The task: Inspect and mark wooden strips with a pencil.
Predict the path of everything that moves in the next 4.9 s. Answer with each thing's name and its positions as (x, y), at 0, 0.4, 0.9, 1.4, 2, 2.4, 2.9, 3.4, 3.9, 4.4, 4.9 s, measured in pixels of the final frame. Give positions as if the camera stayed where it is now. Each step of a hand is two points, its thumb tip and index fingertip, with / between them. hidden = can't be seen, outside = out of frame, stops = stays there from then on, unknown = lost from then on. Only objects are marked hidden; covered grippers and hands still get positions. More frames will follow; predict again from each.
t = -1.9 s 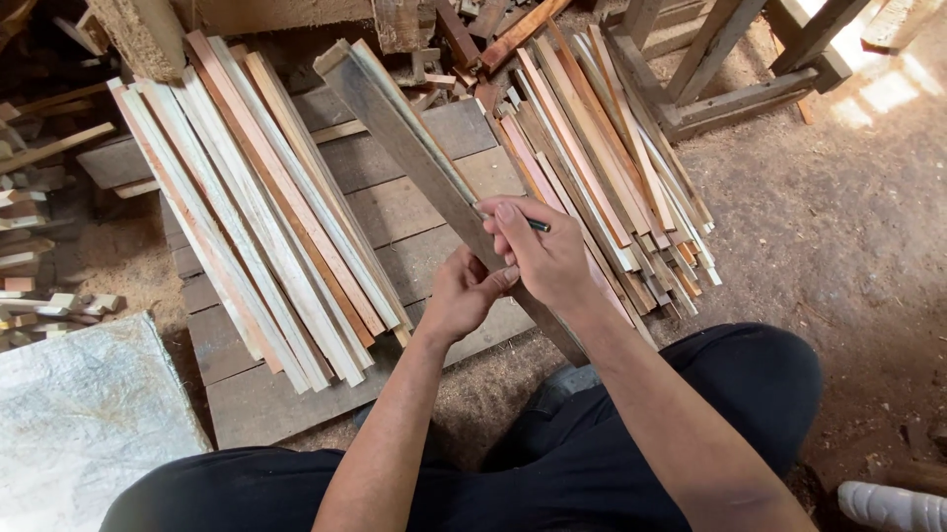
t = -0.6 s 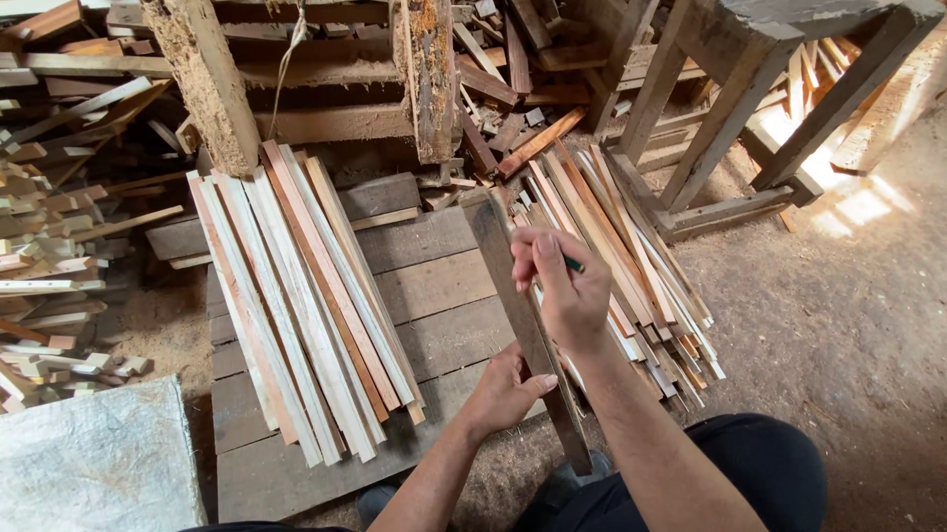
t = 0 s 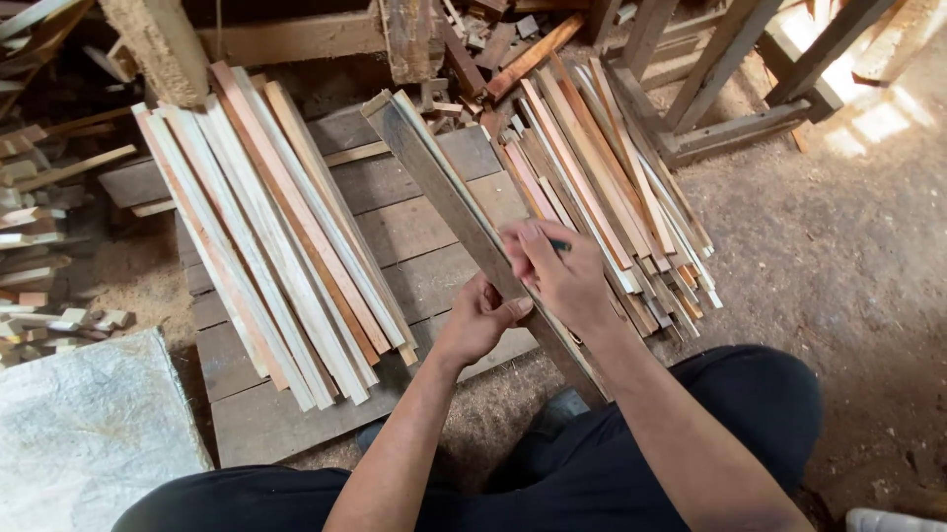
dark green pencil: (547, 242) (560, 287) (534, 310) (533, 319) (495, 326) (389, 318) (362, 313) (581, 284) (627, 260) (623, 261) (577, 289)
flat gray-brown wooden template strip: (482, 251) (381, 218) (415, 226) (458, 274) (448, 278) (447, 267) stops
whitish wooden strip: (497, 241) (391, 201) (425, 208) (491, 273) (446, 248) (317, 236) (292, 243) stops
orange-pink wooden strip: (576, 174) (576, 174) (576, 174) (576, 174) (576, 174) (576, 174) (576, 174) (576, 174) (576, 174) (731, 67) (599, 184)
left hand: (531, 303)/(522, 286) (452, 253)/(436, 236) (448, 259)/(437, 249) (459, 299)/(451, 288) (451, 287)/(449, 282) (345, 284)/(328, 287) (306, 275)/(304, 273) (539, 300)/(525, 279) (568, 295)/(555, 280) (567, 294)/(556, 283) (548, 265)/(544, 275)
right hand: (523, 222)/(499, 240) (540, 279)/(527, 285) (515, 305)/(507, 305) (516, 314)/(517, 319) (474, 328)/(486, 317) (375, 330)/(372, 324) (356, 312)/(346, 311) (567, 292)/(567, 286) (620, 262)/(632, 253) (611, 265)/(621, 264) (542, 354)/(550, 357)

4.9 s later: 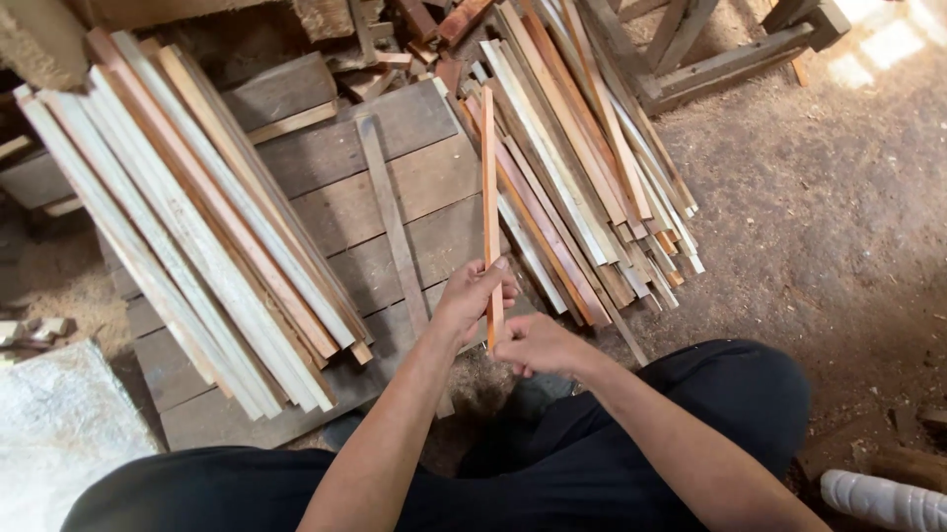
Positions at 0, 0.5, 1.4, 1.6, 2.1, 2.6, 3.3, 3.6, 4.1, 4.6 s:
dark green pencil: (536, 281) (455, 339) (482, 339) (480, 330) (491, 328) (499, 329) (483, 307) (487, 319) (486, 336) (492, 326)
flat gray-brown wooden template strip: (402, 259) (402, 259) (443, 188) (421, 153) (422, 159) (423, 135) (340, 191) (335, 203) (319, 205) (341, 194)
orange-pink wooden strip: (491, 219) (339, 197) (377, 170) (363, 146) (346, 155) (335, 187) (337, 197) (343, 196) (335, 185) (358, 179)
left hand: (500, 260)/(500, 267) (324, 237)/(350, 236) (369, 255)/(381, 237) (419, 272)/(408, 248) (417, 275)/(399, 257) (415, 277)/(404, 266) (416, 297)/(407, 250) (417, 289)/(405, 253) (403, 283)/(387, 244) (444, 307)/(436, 267)
right hand: (496, 357)/(506, 358) (422, 351)/(443, 349) (439, 338)/(474, 318) (431, 332)/(466, 306) (453, 331)/(473, 302) (461, 329)/(477, 300) (458, 344)/(463, 307) (467, 347)/(467, 314) (458, 353)/(465, 308) (456, 326)/(463, 314)

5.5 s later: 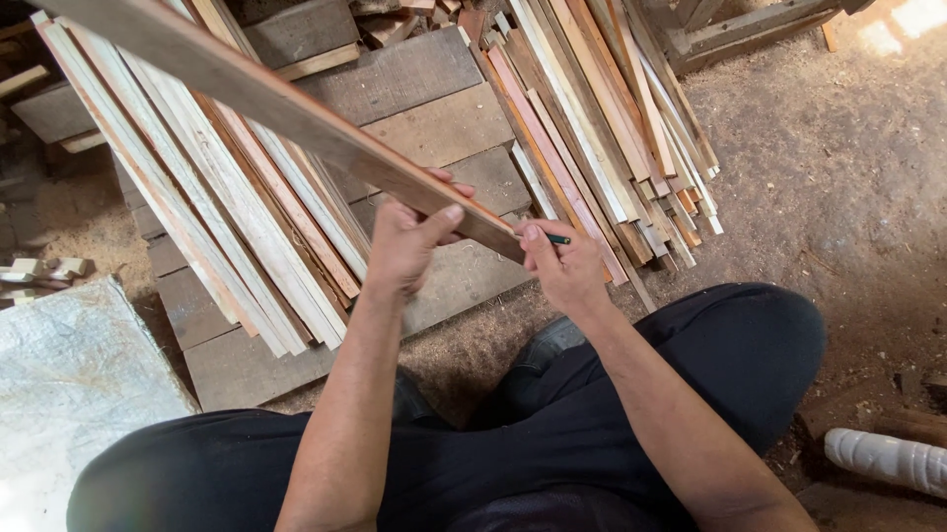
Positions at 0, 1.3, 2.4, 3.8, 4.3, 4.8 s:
dark green pencil: (547, 238) (548, 229) (580, 236) (569, 236) (541, 165) (544, 106)
flat gray-brown wooden template strip: (333, 145) (341, 124) (356, 156) (342, 146) (475, 184) (508, 202)
orange-pink wooden strip: (345, 127) (354, 108) (367, 137) (353, 128) (493, 173) (530, 193)
left hand: (461, 206)/(446, 174) (500, 230)/(488, 195) (466, 213)/(453, 178) (468, 216)/(456, 184) (535, 280)/(531, 254) (553, 293)/(555, 274)
right hand: (528, 228)/(516, 224) (527, 213)/(509, 217) (561, 232)/(560, 208) (547, 223)/(531, 225) (530, 152)/(501, 130) (524, 88)/(489, 62)

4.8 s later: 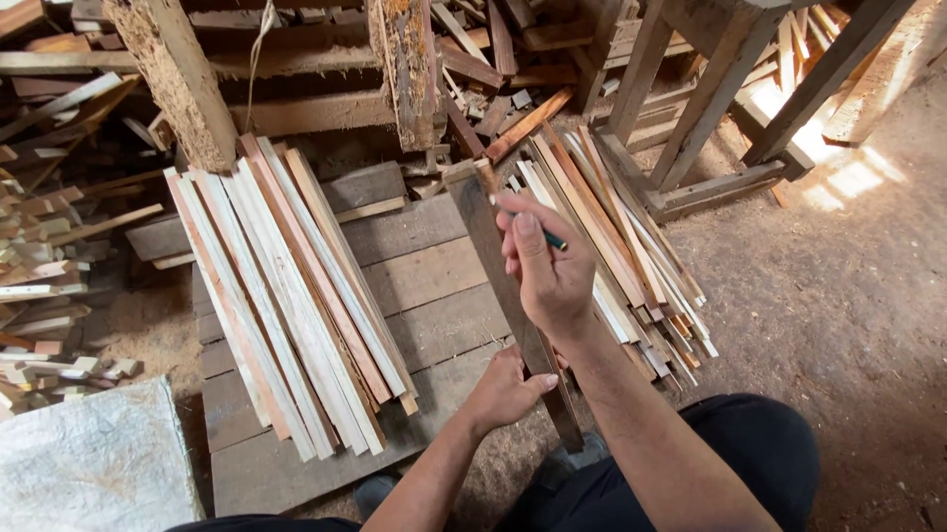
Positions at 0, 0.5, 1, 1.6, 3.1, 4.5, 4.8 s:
dark green pencil: (539, 231) (521, 281) (512, 281) (550, 332) (555, 353) (518, 379) (460, 390)
flat gray-brown wooden template strip: (513, 303) (480, 294) (452, 273) (368, 262) (413, 274) (433, 301) (432, 305)
orange-pink wooden strip: (531, 296) (496, 284) (470, 263) (378, 248) (456, 290) (459, 312) (389, 280)
left hand: (554, 382)/(556, 365) (539, 368)/(535, 350) (531, 358)/(529, 338) (457, 306)/(449, 283) (473, 344)/(468, 317) (449, 321)/(454, 331) (412, 318)/(390, 313)
right hand: (524, 219)/(500, 203) (504, 268)/(485, 270) (501, 273)/(482, 278) (536, 321)/(519, 325) (532, 351)/(529, 359) (499, 387)/(506, 389) (438, 407)/(441, 396)

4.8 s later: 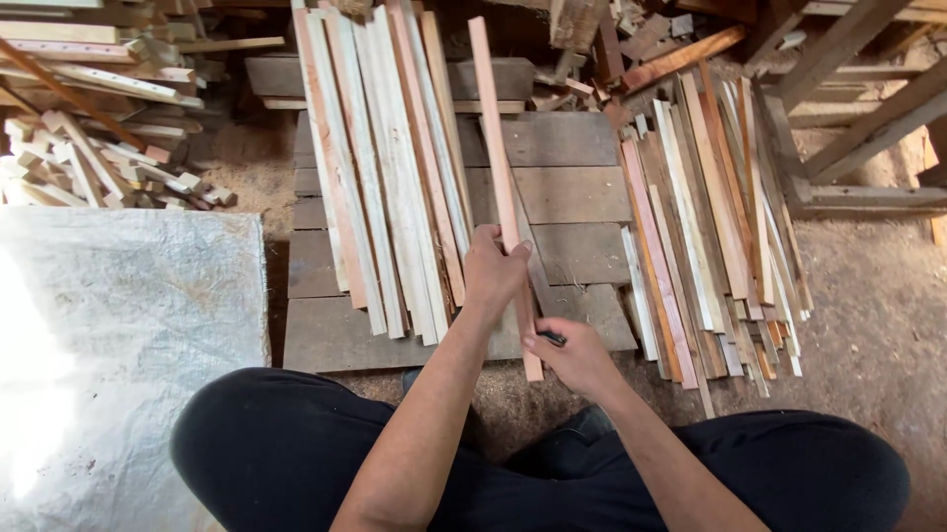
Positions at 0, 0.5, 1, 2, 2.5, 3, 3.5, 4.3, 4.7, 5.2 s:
dark green pencil: (550, 337) (451, 290) (443, 284) (713, 321) (706, 318) (691, 359) (692, 312) (642, 350) (595, 328) (606, 337)
flat gray-brown wooden template strip: (528, 247) (528, 247) (528, 247) (528, 247) (528, 247) (528, 247) (528, 247) (528, 247) (528, 247) (561, 264)
orange-pink wooden strip: (505, 199) (398, 157) (393, 161) (393, 183) stops
pale cream wooden strip: (682, 214) (682, 214) (682, 214) (695, 204) (689, 205) (655, 243) (654, 233) (582, 211) (542, 218) (541, 197)
left hand: (529, 248)/(503, 235) (419, 221)/(404, 209) (419, 222)/(403, 216) (672, 314)/(659, 292) (667, 316)/(656, 301) (658, 294)/(641, 277) (651, 307)/(646, 272) (622, 295)/(606, 279) (572, 255)/(566, 236) (569, 269)/(570, 235)
right hand: (524, 345)/(528, 335) (444, 301)/(446, 292) (455, 290)/(451, 297) (705, 324)/(712, 325) (704, 325)/(710, 327) (660, 364)/(663, 367) (654, 303)/(664, 302) (607, 370)/(644, 375) (583, 327)/(586, 329) (585, 338)/(593, 329)

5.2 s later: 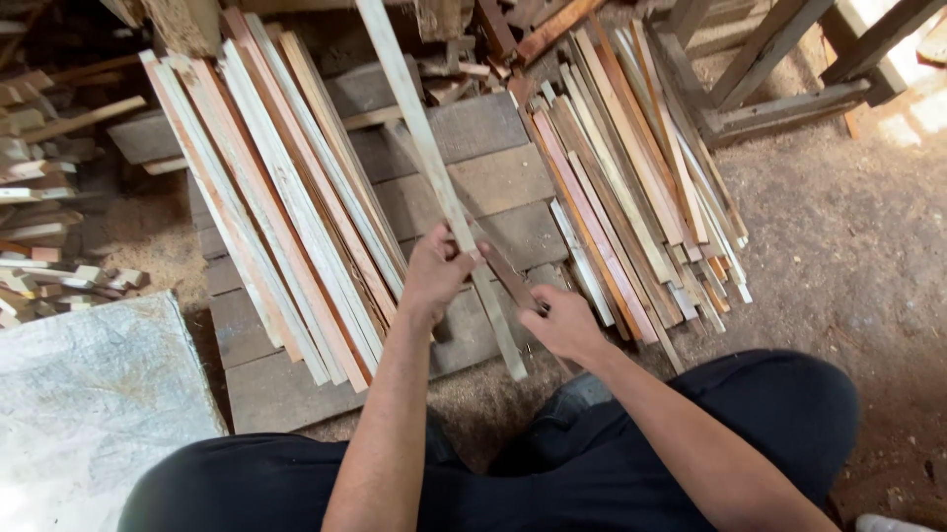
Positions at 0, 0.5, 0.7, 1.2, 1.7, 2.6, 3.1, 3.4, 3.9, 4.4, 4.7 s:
dark green pencil: (540, 309) (597, 324) (594, 334) hidden hidden (581, 323) (602, 298) (615, 283) (583, 276) (638, 279) (580, 270)
flat gray-brown wooden template strip: (482, 248) (536, 217) (509, 191) (478, 206) (452, 190) (416, 161) (410, 158) (409, 153) (409, 154) (372, 160) (399, 136)
pale cream wooden strip: (442, 189) (506, 234) (508, 240) (493, 210) (465, 184) (435, 151) (432, 147) (433, 142) (433, 142) (397, 146) (426, 123)
left hand: (477, 257)/(470, 223) (526, 280)/(525, 243) (524, 282)/(526, 244) (528, 267)/(522, 233) (509, 252)/(500, 215) (514, 241)/(501, 207) (516, 244)/(500, 210) (526, 248)/(512, 215) (532, 254)/(517, 218) (508, 239)/(489, 205) (549, 271)/(536, 236)
right hand: (518, 316)/(527, 303) (569, 321)/(574, 286) (567, 328)/(577, 293) (561, 342)/(567, 303) (544, 334)/(557, 306) (543, 305)/(555, 280) (648, 261)/(589, 294) (663, 248)/(597, 279) (572, 257)/(552, 256) (623, 259)/(606, 253) (565, 250)/(545, 247)

